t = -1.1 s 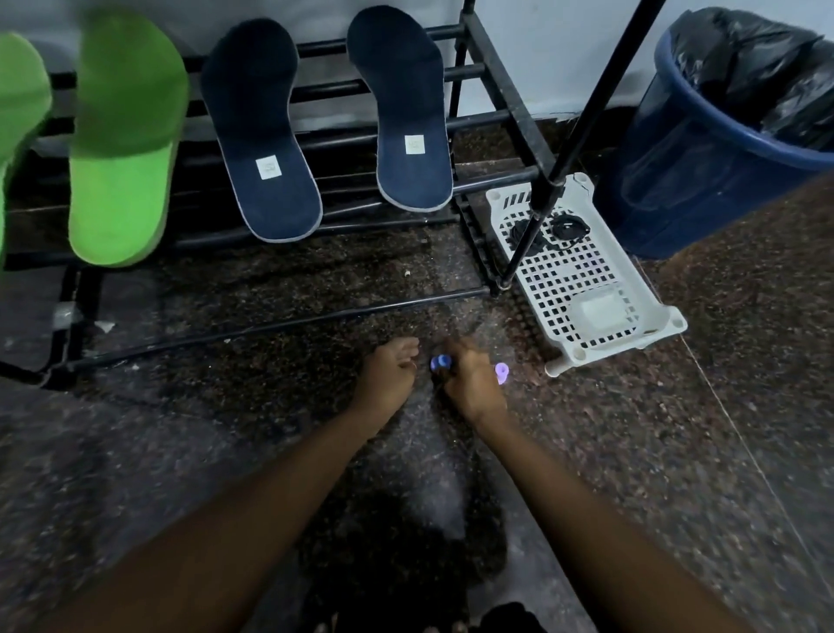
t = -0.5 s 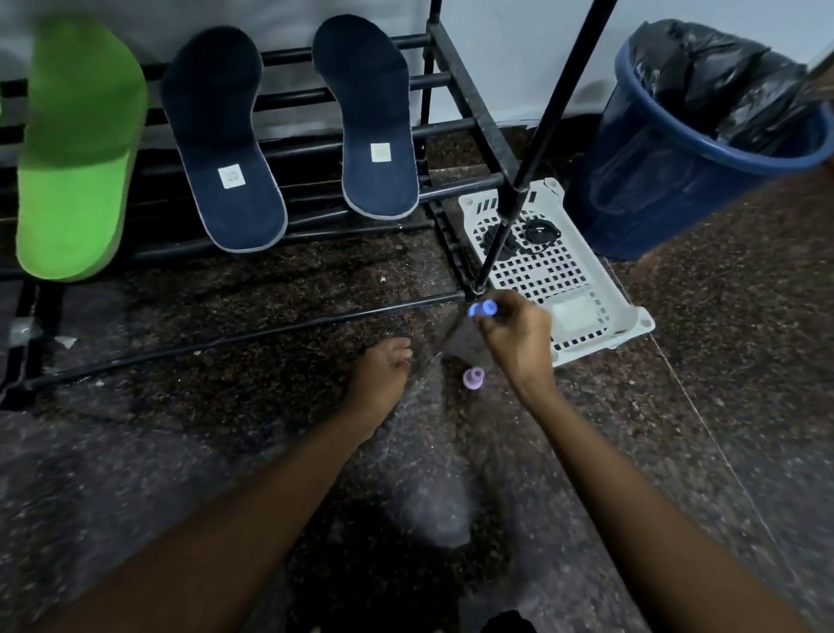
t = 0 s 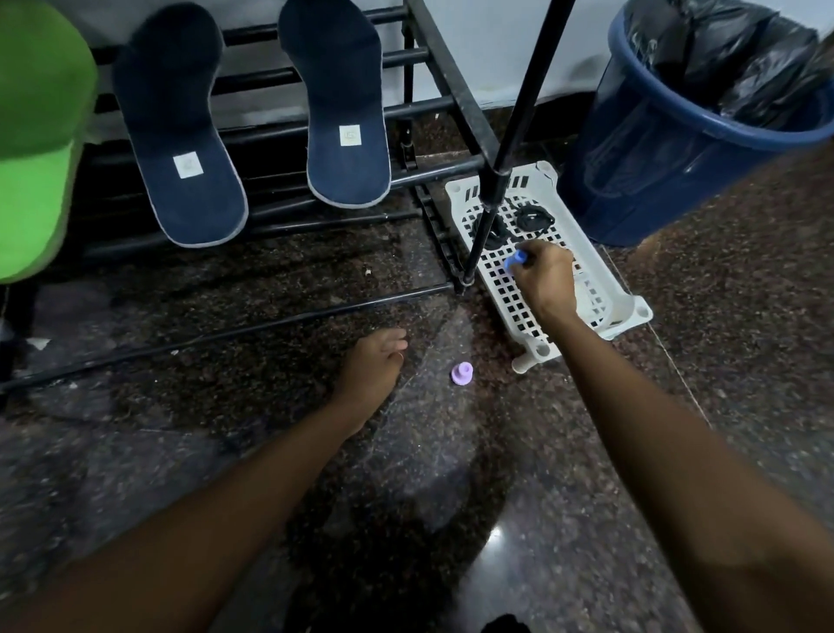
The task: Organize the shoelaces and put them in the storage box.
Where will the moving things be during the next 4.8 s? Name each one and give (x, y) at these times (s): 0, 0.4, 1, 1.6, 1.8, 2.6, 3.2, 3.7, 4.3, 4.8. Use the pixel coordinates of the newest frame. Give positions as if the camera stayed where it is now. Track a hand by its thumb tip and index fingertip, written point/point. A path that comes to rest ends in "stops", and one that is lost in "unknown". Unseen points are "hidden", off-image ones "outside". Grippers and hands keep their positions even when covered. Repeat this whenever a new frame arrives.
small purple plastic piece: (461, 373) (461, 373) (461, 373) (465, 374) (491, 343) (584, 244) (580, 254) (595, 248) stops
white perforated plastic basket: (540, 261) (540, 261) (540, 261) (540, 261) (540, 261) (540, 261) (540, 261) (540, 261) (541, 262) (530, 243)
left hand: (393, 352)/(402, 332) (390, 348)/(400, 329) (401, 334)/(408, 314) (442, 323)/(438, 289) (457, 308)/(441, 266) (491, 271)/(471, 221) (496, 273)/(476, 222) (495, 274)/(477, 221) (491, 273)/(473, 214) (496, 263)/(479, 206)
right hand: (520, 257)/(515, 255) (516, 266)/(511, 262) (488, 322)/(480, 315) (464, 373)/(460, 364) (485, 339)/(481, 342) (575, 244)/(577, 231) (572, 252)/(564, 251) (553, 247)/(557, 234) (583, 322)/(631, 329) (554, 310)/(553, 308)

